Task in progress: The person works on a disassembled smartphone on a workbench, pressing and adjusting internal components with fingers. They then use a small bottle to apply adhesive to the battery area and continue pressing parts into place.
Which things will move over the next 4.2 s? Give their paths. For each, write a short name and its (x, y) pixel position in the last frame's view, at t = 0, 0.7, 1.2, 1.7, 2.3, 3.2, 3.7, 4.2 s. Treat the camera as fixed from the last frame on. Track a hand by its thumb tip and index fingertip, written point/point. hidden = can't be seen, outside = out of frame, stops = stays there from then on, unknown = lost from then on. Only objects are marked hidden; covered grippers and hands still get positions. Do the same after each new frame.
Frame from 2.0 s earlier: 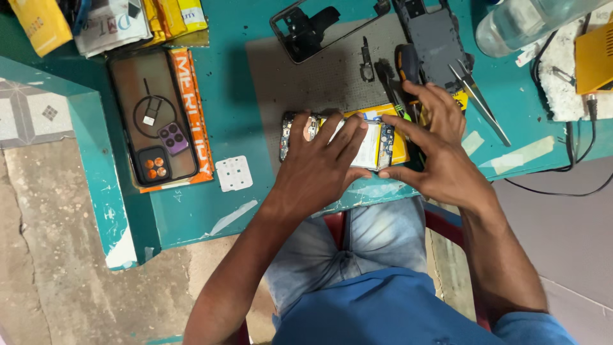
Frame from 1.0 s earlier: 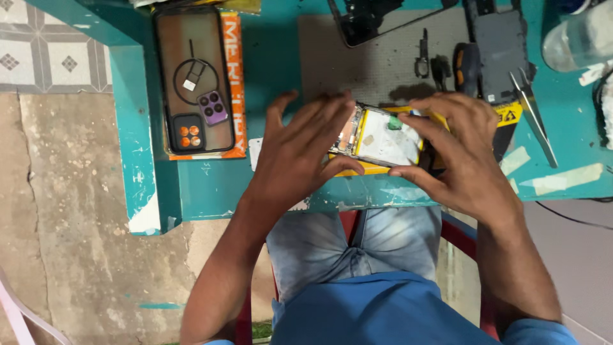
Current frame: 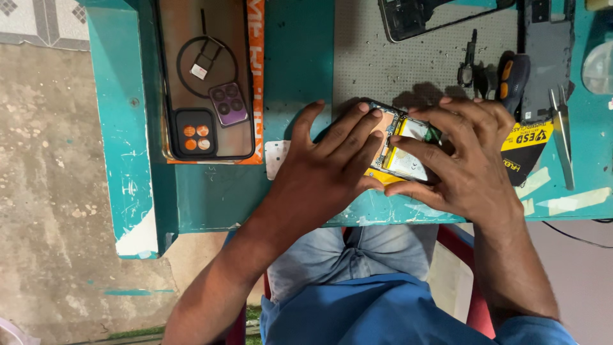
opened smartphone with exposed battery: (397, 143) (399, 145) (399, 145) (397, 143) (401, 144) (401, 146) (402, 150) (406, 157)
left hand: (373, 187)/(376, 135) (379, 179)/(374, 136) (371, 172)/(373, 134) (370, 170)/(372, 134) (371, 169)/(372, 135) (365, 164)/(375, 134) (363, 165)/(374, 141) (359, 165)/(374, 144)
right hand: (382, 198)/(398, 146) (382, 194)/(394, 144) (379, 196)/(405, 160) (373, 191)/(406, 154) (377, 184)/(404, 142) (391, 178)/(393, 141) (395, 181)/(390, 151) (395, 180)/(386, 161)

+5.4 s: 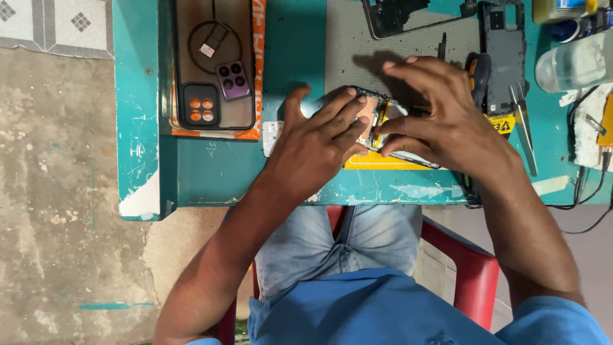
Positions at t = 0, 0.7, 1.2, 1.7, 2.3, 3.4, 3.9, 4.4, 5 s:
left hand: (364, 151)/(362, 120) (368, 153)/(366, 120) (364, 158)/(364, 126) (358, 147)/(369, 124) (359, 138)/(370, 109) (356, 140)/(369, 112) (356, 140)/(361, 119) (355, 141)/(358, 122) (351, 141)/(362, 115)

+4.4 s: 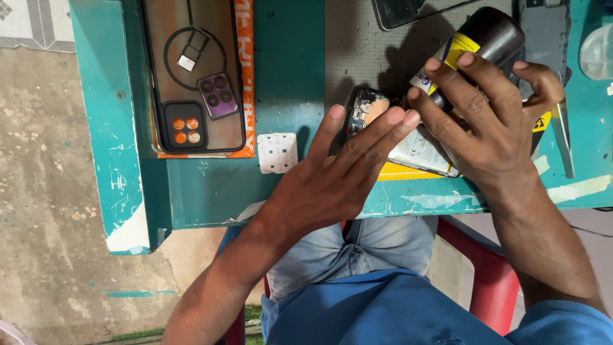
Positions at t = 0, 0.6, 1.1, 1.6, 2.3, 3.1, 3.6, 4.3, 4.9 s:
left hand: (364, 157)/(368, 134) (360, 159)/(372, 129) (363, 159)/(367, 133) (363, 157)/(371, 129) (362, 158)/(363, 140) (355, 160)/(359, 143) (365, 161)/(373, 135) (374, 163)/(382, 139) (364, 158)/(383, 129)
right hand: (420, 100)/(420, 100) (426, 103)/(418, 94) (423, 105)/(416, 95) (424, 107)/(414, 96) (419, 103)/(416, 99) (419, 106)/(415, 97) (459, 82)/(486, 42) outside (492, 99)/(507, 92)

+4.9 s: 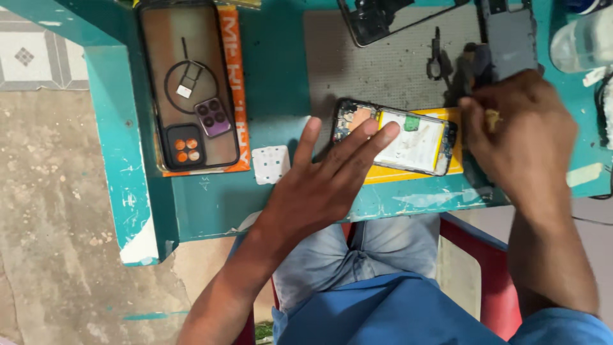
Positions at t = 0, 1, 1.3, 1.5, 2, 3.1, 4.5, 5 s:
opened smartphone with exposed battery: (394, 137) (388, 126) (389, 125) (389, 127) (381, 130) (390, 138) stops
green and black toothbrush: (474, 129) (378, 20) (374, 21) (374, 24) (359, 44) (346, 77) (349, 83) (352, 93)
left hand: (355, 164)/(371, 136) (352, 161)/(393, 146) (342, 160)/(394, 146) (344, 161)/(385, 138) (346, 156)/(374, 130) (344, 151)/(354, 132) stops
right hand: (469, 103)/(483, 96) (385, 128)/(374, 125) (384, 123)/(373, 119) (392, 119)/(375, 116) (392, 121)/(374, 116) (381, 121)/(372, 111) (382, 124)/(369, 117) (390, 126)/(376, 118)

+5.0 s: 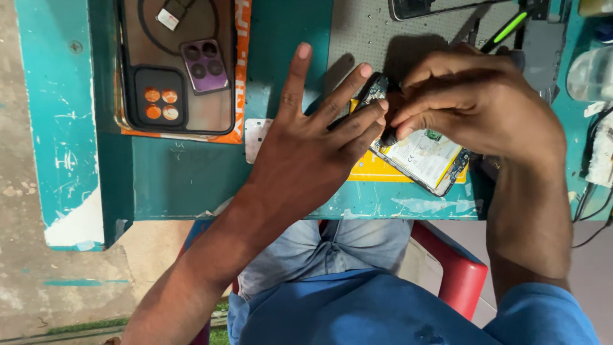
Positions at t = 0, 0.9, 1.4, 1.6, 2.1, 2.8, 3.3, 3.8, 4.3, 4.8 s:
opened smartphone with exposed battery: (410, 136) (411, 136) (410, 137) (412, 135) (429, 158) (442, 140) (442, 142) (441, 143) (441, 140) (425, 139)
green and black toothbrush: (464, 67) (479, 62) (462, 66) (462, 64) (465, 87) (497, 60) (513, 54) (512, 64) (523, 60) (498, 75)
left hand: (359, 140)/(371, 122) (359, 142)/(374, 122) (361, 143)/(373, 122) (354, 145)/(371, 122) (348, 152)/(383, 134) (351, 134)/(390, 113) (352, 137)/(391, 117) (350, 137)/(391, 115) (351, 140)/(393, 115) (351, 144)/(385, 119)
right hand: (411, 122)/(400, 110) (414, 130)/(405, 116) (402, 133)/(397, 115) (408, 135)/(405, 120) (410, 146)/(402, 136) (417, 133)/(403, 118) (423, 126)/(409, 113) (438, 124)/(420, 110) (455, 111)/(433, 90) (445, 112)/(425, 102)

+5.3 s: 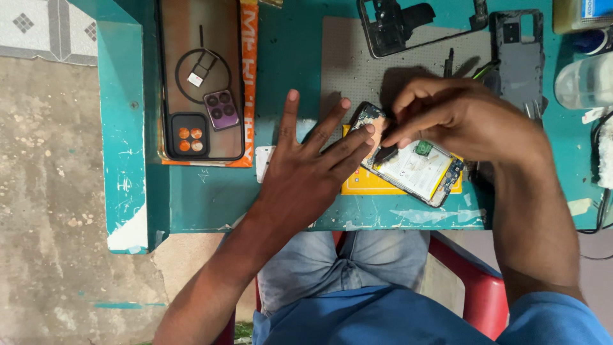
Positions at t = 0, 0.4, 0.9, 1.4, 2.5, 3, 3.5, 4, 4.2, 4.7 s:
green and black toothbrush: (443, 107) (446, 102) (442, 100) (448, 91) (436, 105) (444, 90) (445, 86) (440, 92) (436, 94) (435, 98)

